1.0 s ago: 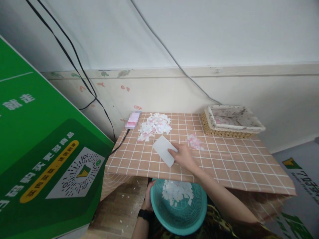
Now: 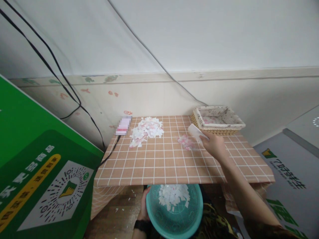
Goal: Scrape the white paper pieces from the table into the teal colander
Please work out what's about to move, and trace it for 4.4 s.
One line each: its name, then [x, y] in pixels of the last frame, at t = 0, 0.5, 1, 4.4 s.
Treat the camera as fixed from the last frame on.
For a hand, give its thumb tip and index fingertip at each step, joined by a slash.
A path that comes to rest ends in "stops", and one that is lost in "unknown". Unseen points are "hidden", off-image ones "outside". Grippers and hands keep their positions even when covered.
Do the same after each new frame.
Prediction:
white scraper card: [196, 133] [177, 129] [166, 129] [164, 143]
right hand: [202, 136]/[201, 132] [185, 131]/[181, 128] [173, 127]/[169, 126] [171, 145]/[167, 138]

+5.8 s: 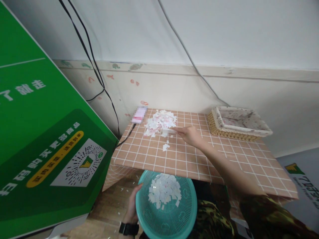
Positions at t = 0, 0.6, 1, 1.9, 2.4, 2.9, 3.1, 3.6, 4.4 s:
teal plastic colander: [166, 203] [167, 203] [166, 203] [167, 203] [166, 204] [167, 203] [165, 204] [158, 205] [161, 206]
white scraper card: [170, 131] [171, 129] [175, 130] [178, 137] [178, 137] [179, 138] [180, 142] [169, 152] [164, 156]
small clump of white paper pieces: [165, 146] [165, 146] [165, 146] [167, 145] [167, 144] [167, 143] [167, 146] [163, 155] [159, 157]
left hand: [145, 185]/[148, 185] [145, 184]/[148, 185] [145, 185]/[149, 186] [145, 185]/[149, 186] [145, 185]/[148, 185] [144, 185]/[148, 185] [142, 185]/[146, 186] [135, 185]/[138, 185] [137, 186]/[141, 186]
right hand: [179, 132]/[174, 128] [180, 129]/[174, 128] [185, 128]/[179, 127] [188, 136]/[183, 133] [187, 135]/[181, 132] [189, 139]/[183, 136] [189, 145]/[184, 142] [181, 151]/[173, 148] [184, 160]/[173, 154]

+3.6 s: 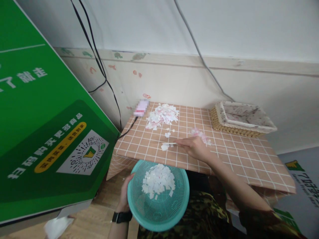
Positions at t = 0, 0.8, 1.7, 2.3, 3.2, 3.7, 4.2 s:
white scraper card: [170, 144] [166, 148] [162, 163] [168, 147] [175, 131] [176, 139] [171, 143]
small clump of white paper pieces: [165, 147] [161, 149] [156, 161] hidden hidden hidden hidden
small clump of white paper pieces: [167, 135] [167, 135] [167, 135] [167, 135] [168, 134] [165, 142] [163, 145]
right hand: [182, 144]/[175, 141] [185, 152]/[175, 146] [177, 171]/[166, 162] [181, 153]/[172, 146] [184, 134]/[179, 129] [185, 140]/[180, 135] [182, 146]/[176, 140]

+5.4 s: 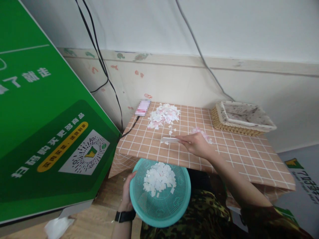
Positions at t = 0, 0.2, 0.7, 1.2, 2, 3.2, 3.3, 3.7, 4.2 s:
white scraper card: [170, 140] [169, 138] [171, 132] [175, 134] [182, 130] [166, 150] [164, 163] [180, 125] [180, 127]
small clump of white paper pieces: [167, 143] [167, 143] [167, 143] [167, 143] [167, 143] [162, 149] [160, 165] hidden hidden
right hand: [181, 141]/[175, 137] [179, 139]/[172, 135] [181, 133]/[175, 129] [186, 135]/[180, 131] [191, 132]/[187, 128] [181, 158]/[171, 151] [179, 164]/[169, 158] [188, 126]/[184, 121] [188, 128]/[184, 123]

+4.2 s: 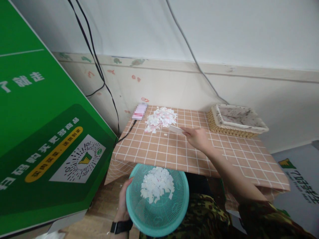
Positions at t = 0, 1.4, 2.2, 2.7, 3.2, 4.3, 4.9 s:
white scraper card: [177, 130] [163, 153] [190, 135] [184, 126] [182, 121] [182, 128] [176, 128]
right hand: [185, 132]/[181, 127] [172, 154]/[168, 146] [195, 135]/[196, 131] [189, 126]/[188, 122] [187, 120]/[184, 115] [188, 127]/[185, 122] [185, 127]/[181, 123]

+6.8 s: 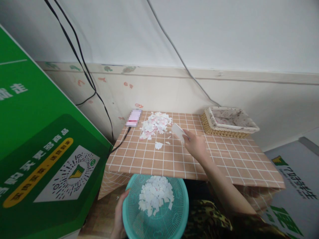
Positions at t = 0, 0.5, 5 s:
white scraper card: [178, 133] [174, 141] [273, 134]
right hand: [185, 135]/[182, 130] [183, 143]/[179, 138] [274, 119]/[270, 129]

